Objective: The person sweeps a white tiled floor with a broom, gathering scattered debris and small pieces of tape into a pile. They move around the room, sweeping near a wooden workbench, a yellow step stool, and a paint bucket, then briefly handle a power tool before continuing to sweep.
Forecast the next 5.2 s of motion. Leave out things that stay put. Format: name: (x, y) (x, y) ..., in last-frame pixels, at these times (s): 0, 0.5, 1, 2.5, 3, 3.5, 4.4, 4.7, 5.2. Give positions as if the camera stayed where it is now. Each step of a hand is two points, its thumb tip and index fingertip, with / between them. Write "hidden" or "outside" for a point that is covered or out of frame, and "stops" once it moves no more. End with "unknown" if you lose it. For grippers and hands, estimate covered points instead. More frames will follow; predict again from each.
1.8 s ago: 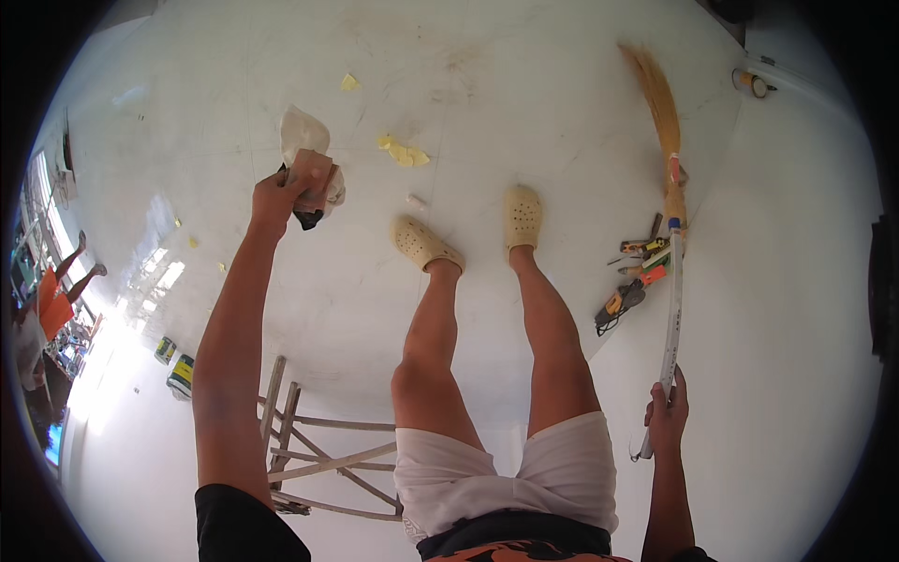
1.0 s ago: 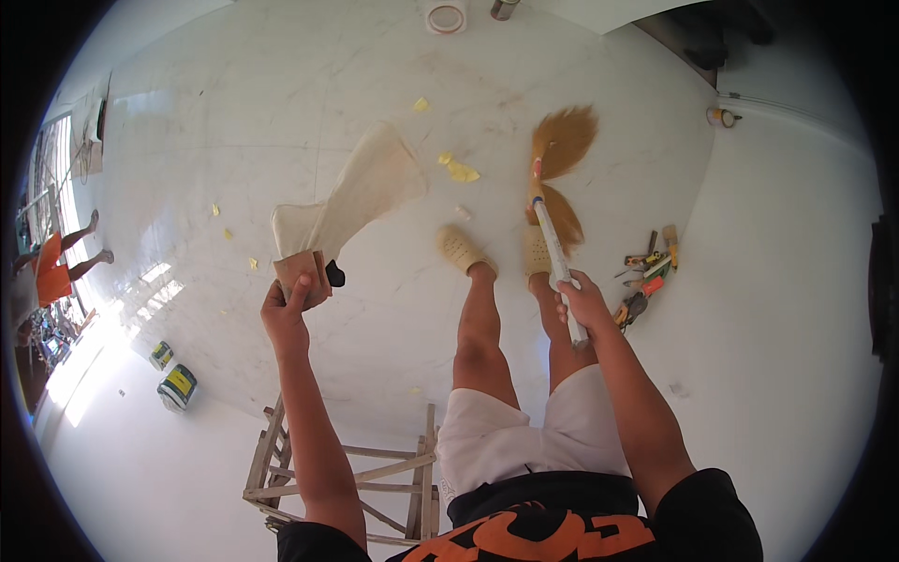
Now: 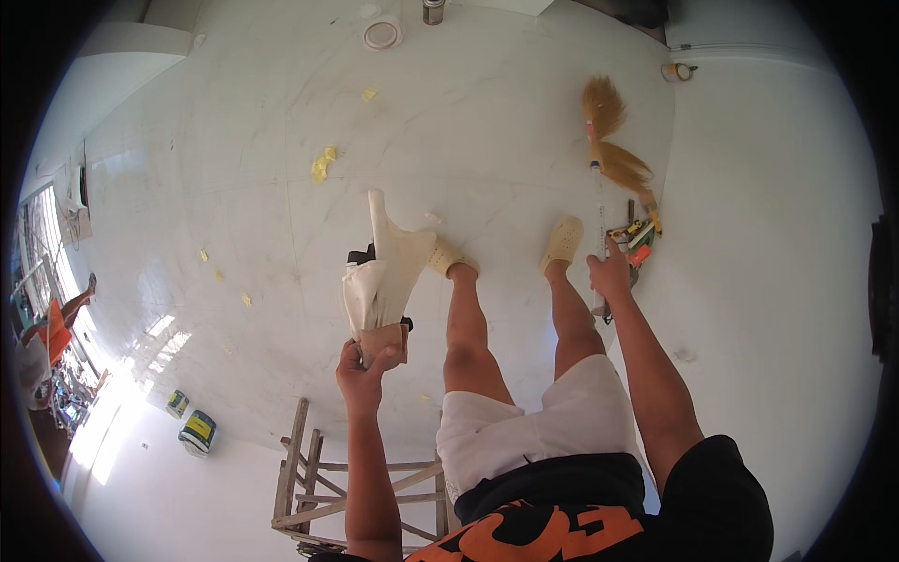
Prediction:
straw broom with white handle: (596, 166) (532, 120) (646, 127) (425, 162) (201, 148) (227, 70) (276, 4) (278, 3) (284, 1)
white and black rags: (382, 274) (498, 223) (640, 167) (634, 161) stops
brown sandpaper pieces: (384, 346) (555, 289) (662, 247) (411, 361) (362, 279) (370, 103) (383, 43) (390, 39) (402, 33)
orange tape roll: (381, 35) (381, 35) (381, 35) (381, 35) (381, 35) (381, 35) (386, 41) (387, 55) (406, 28)
translucent white plastic container: (381, 31) (381, 31) (381, 31) (381, 31) (381, 31) (381, 31) (381, 31) (381, 31) (401, 27)
left hand: (390, 350)/(377, 346) (574, 264)/(554, 260) (670, 254)/(642, 236) (404, 360)/(412, 355) (360, 274)/(364, 280) (378, 99)/(366, 113) (386, 50)/(377, 46) (386, 65)/(379, 54) (406, 37)/(397, 32)
right hand: (588, 261)/(602, 249) (615, 270)/(598, 230) (716, 296)/(708, 257) (472, 212)/(476, 204) (331, 196)/(326, 168) (349, 87)/(357, 88) (349, 43)/(352, 49) stops

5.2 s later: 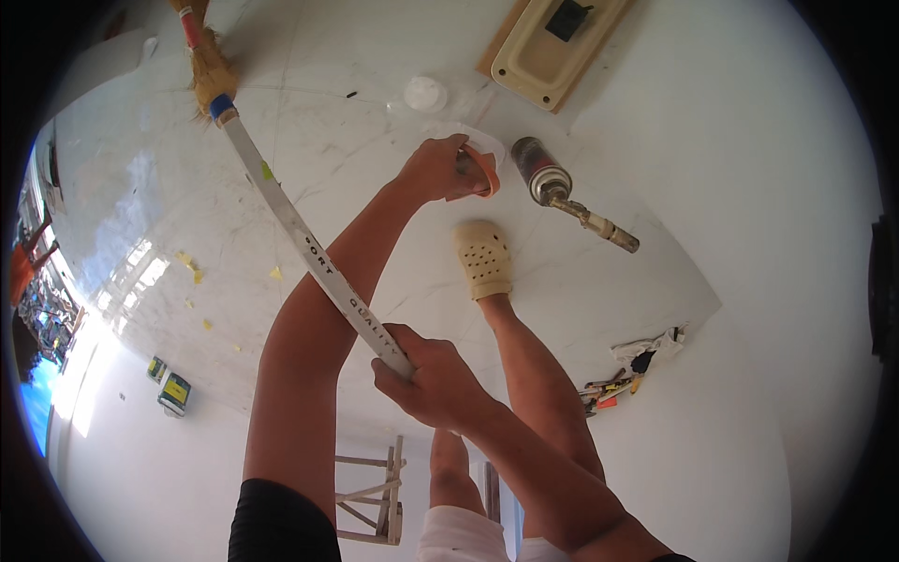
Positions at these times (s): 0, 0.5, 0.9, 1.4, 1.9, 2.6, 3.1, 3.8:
straw broom with white handle: (222, 108) (242, 74) (230, 69) (242, 42) (249, 34) (244, 49) (295, 24) (317, 551)
brown sandpaper pieces: (468, 174) (480, 169) (476, 180) (476, 180) (485, 199) stops
orange tape roll: (478, 171) (486, 169) (489, 177) (489, 177) (488, 198) stops
translucent white plastic container: (471, 152) (476, 166) (468, 166) (468, 166) (467, 171) (484, 190) stops
clear plastic pack with white disc: (427, 94) (427, 94) (427, 94) (525, 74) (570, 69) stops
butane canister with torch head: (545, 176) (545, 176) (545, 176) (545, 176) (545, 176) (572, 219) (587, 240) (561, 315)
left hand: (472, 185)/(461, 143) (483, 170)/(458, 121) (442, 111)/(397, 90) (498, 57)/(482, 61) (479, 212)/(473, 158) (534, 240)/(573, 189) (558, 229)/(571, 215) (531, 323)/(544, 292)
right hand: (379, 368)/(381, 339) (385, 358)/(389, 325) (385, 364)/(386, 327) (379, 355)/(385, 320) (378, 360)/(383, 322) (385, 375)/(389, 345) (417, 372)/(416, 334) (486, 471)/(492, 449)

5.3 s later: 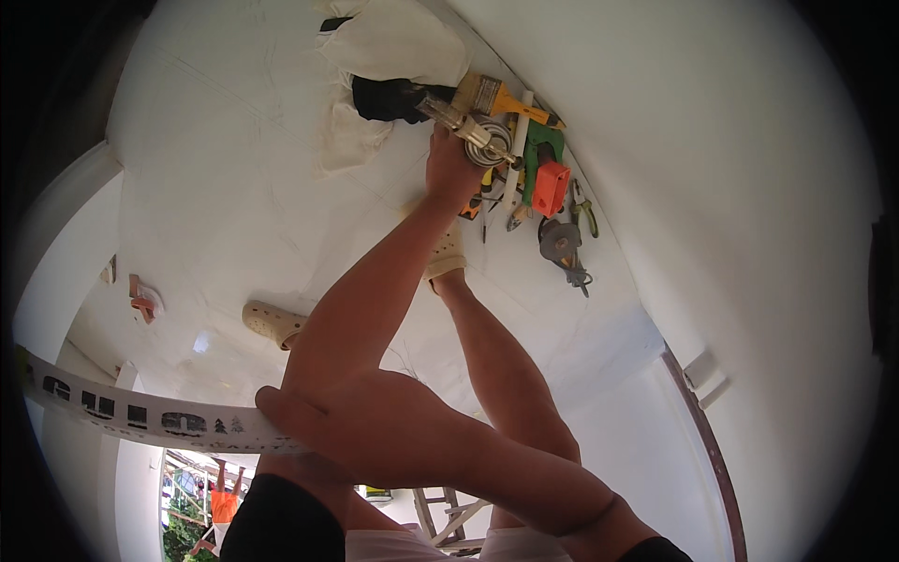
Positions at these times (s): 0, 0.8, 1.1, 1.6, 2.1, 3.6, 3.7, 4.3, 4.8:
straw broom with white handle: (84, 400) (132, 167) (126, 198) (169, 236) (179, 224) (112, 415) (104, 414) (133, 413) (80, 366)
brown sandpaper pieces: (142, 299) (142, 299) (142, 299) (164, 288) (161, 312) (274, 498) (277, 502) (249, 530) (247, 526)
orange tape roll: (146, 302) (146, 302) (146, 302) (146, 302) (154, 313) (276, 483) (279, 486) (261, 512) (267, 505)
translucent white plastic container: (150, 301) (150, 301) (150, 301) (150, 301) (155, 315) (267, 484) (268, 486) (235, 505) (231, 488)
butane canister with torch head: (483, 142) (521, 141) stops
left hand: (494, 156)/(474, 121) (266, 348)/(259, 346) (180, 339)/(171, 338) (150, 277)/(156, 283) (157, 311)/(165, 308) (263, 499)/(258, 482) (265, 505)/(261, 485) (240, 538)/(231, 514) (256, 547)/(231, 533)
right hand: (308, 448)/(277, 396) (317, 434)/(327, 392) (223, 421)/(231, 386) (221, 395)/(224, 387) (228, 388)/(235, 366) (111, 462)/(103, 438) (101, 455)/(92, 432) (121, 402)/(124, 389) (90, 356)/(84, 347)

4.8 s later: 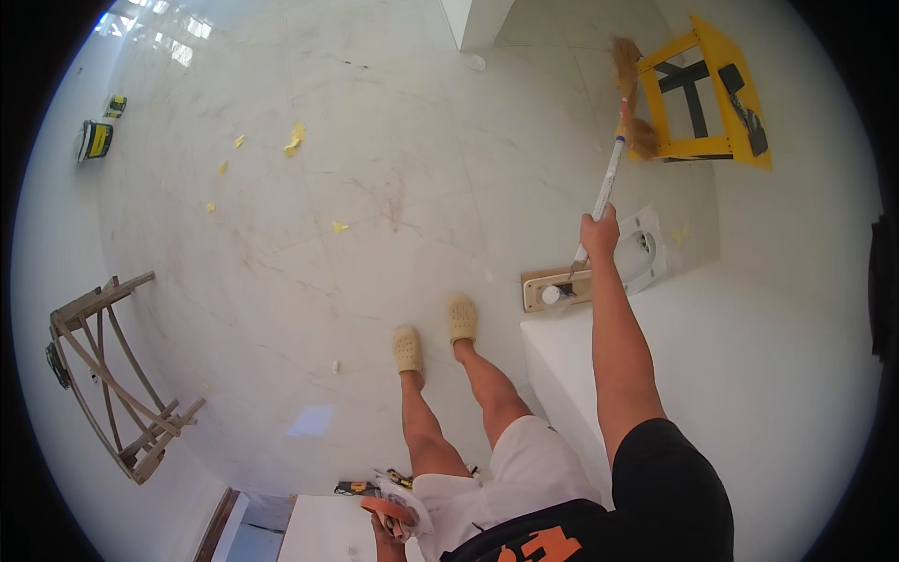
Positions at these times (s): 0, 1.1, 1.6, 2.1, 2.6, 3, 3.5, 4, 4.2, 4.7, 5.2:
straw broom with white handle: (620, 140) (411, 237) (245, 312) (359, 501) (276, 347) (188, 334) (311, 447) (196, 191) (176, 130) (449, 105) (311, 196)
brown sandpaper pieces: (392, 520) (424, 513) (434, 523) (443, 532) (451, 541) (443, 537) (405, 539) (359, 523) (330, 517) (287, 463) (202, 414)
orange tape roll: (388, 510) (424, 508) (432, 518) (440, 528) (447, 536) (439, 534) (406, 533) (364, 517) (334, 513) (290, 455) (206, 410)
translucent white plastic container: (405, 507) (431, 496) (439, 508) (447, 519) (454, 528) (446, 525) (414, 526) (371, 508) (344, 500) (300, 450) (217, 409)
left hand: (361, 513)/(382, 514) (407, 500)/(418, 485) (379, 463)/(389, 446) (379, 482)/(386, 466) (439, 545)/(436, 531) (431, 538)/(434, 527) (397, 546)/(402, 534) (348, 536)/(352, 513) (318, 525)/(326, 499) (268, 457)/(284, 439) (190, 406)/(206, 390)
right hand: (587, 215)/(603, 204) (449, 258)/(448, 261) (375, 411)/(365, 369) (402, 486)/(402, 478) (310, 345)/(312, 324) (276, 387)/(263, 355) (346, 435)/(348, 425) (227, 191)/(233, 184) (228, 156)/(232, 136) (512, 252)/(526, 225) (316, 200)/(324, 205)

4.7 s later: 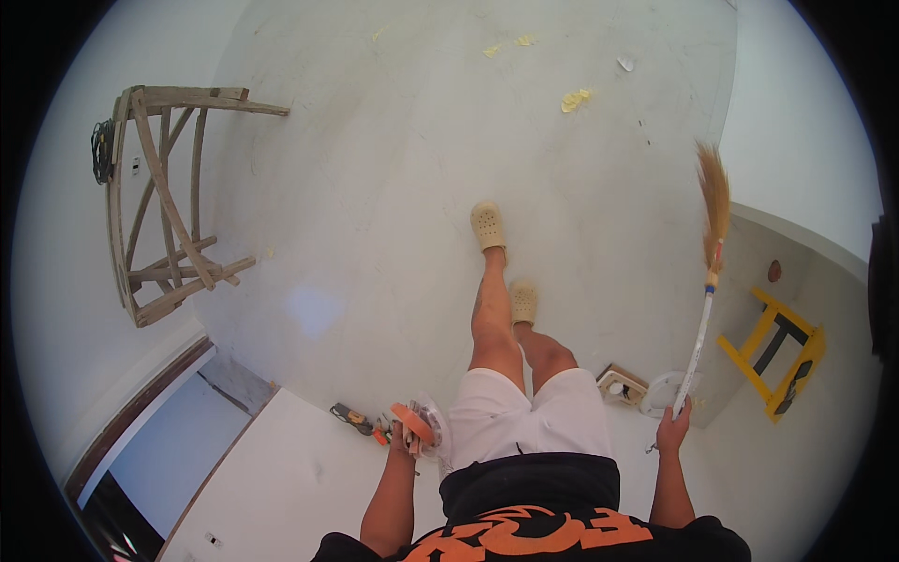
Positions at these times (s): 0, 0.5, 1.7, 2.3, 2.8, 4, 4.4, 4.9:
straw broom with white handle: (709, 288) (587, 243) (720, 300) (685, 102) (730, 301) (716, 136) outside outside
brown sandpaper pieces: (412, 431) (349, 357) (382, 295) (486, 268) (526, 238) (487, 81) (472, 99) (516, 28)
orange tape roll: (413, 423) (351, 348) (383, 286) (487, 257) (526, 227) (484, 76) (468, 94) (513, 24)
translucent white plastic container: (427, 423) (369, 356) (405, 295) (508, 269) (545, 240) (513, 87) (498, 105) (540, 37)
left hand: (388, 415)/(410, 404) (329, 334)/(361, 328) (369, 264)/(404, 264) (473, 226)/(512, 241) (510, 200)/(544, 214) (460, 61)/(507, 69) (442, 77)/(486, 85) (487, 14)/(520, 21)
right hand: (670, 403)/(683, 392) (595, 257)/(592, 260) (694, 352)/(698, 349) (681, 186)/(676, 181) (718, 382)/(714, 375) (733, 175)/(729, 182) outside (791, 52)/(784, 61)

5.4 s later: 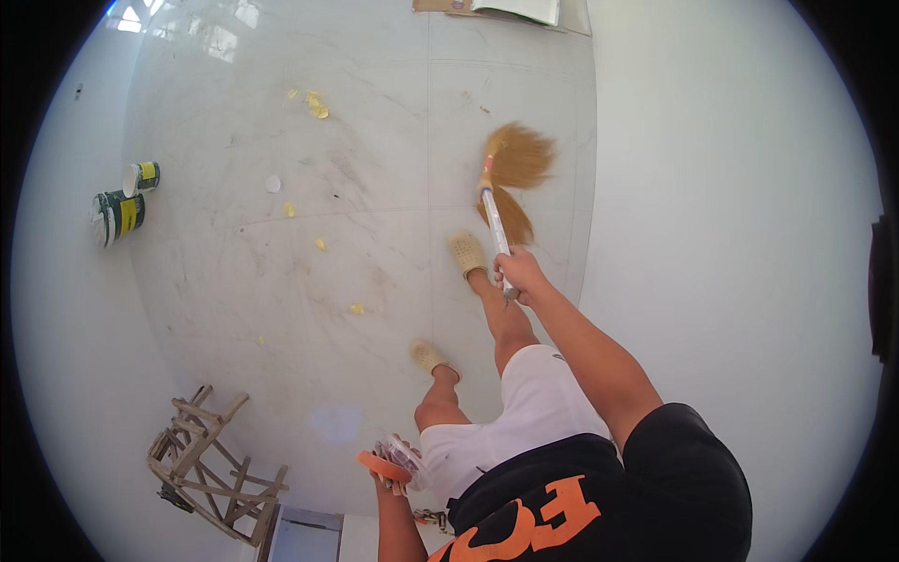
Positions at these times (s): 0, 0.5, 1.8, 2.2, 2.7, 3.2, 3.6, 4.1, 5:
straw broom with white handle: (486, 190) (569, 75) (300, 133) (196, 253) (424, 466) (318, 283) (179, 312) (364, 504) (245, 259)
brown sandpaper pieces: (389, 471) (389, 459) (493, 450) (519, 446) (566, 449) (582, 443) (565, 445) (571, 445) (544, 465)
orange tape roll: (385, 466) (385, 455) (488, 447) (515, 443) (560, 447) (578, 442) (560, 445) (562, 441) (539, 460)
translucent white plastic container: (403, 458) (405, 448) (499, 436) (520, 432) (563, 438) (581, 432) (564, 437) (557, 435) (541, 453)
left hand: (366, 457)/(394, 440) (362, 452)/(393, 427) (467, 459)/(481, 430) (500, 457)/(507, 444) (551, 456)/(554, 446) (571, 451)/(581, 454) (555, 452)/(560, 451) (565, 455)/(557, 434) (537, 472)/(533, 466)
right hand: (500, 264)/(500, 258) (621, 210)/(622, 189) (353, 146)/(357, 147) (379, 311)/(358, 271) (474, 438)/(465, 427) (358, 267)/(356, 256) (254, 303)/(252, 295) (432, 479)/(414, 467) (276, 246)/(276, 242)

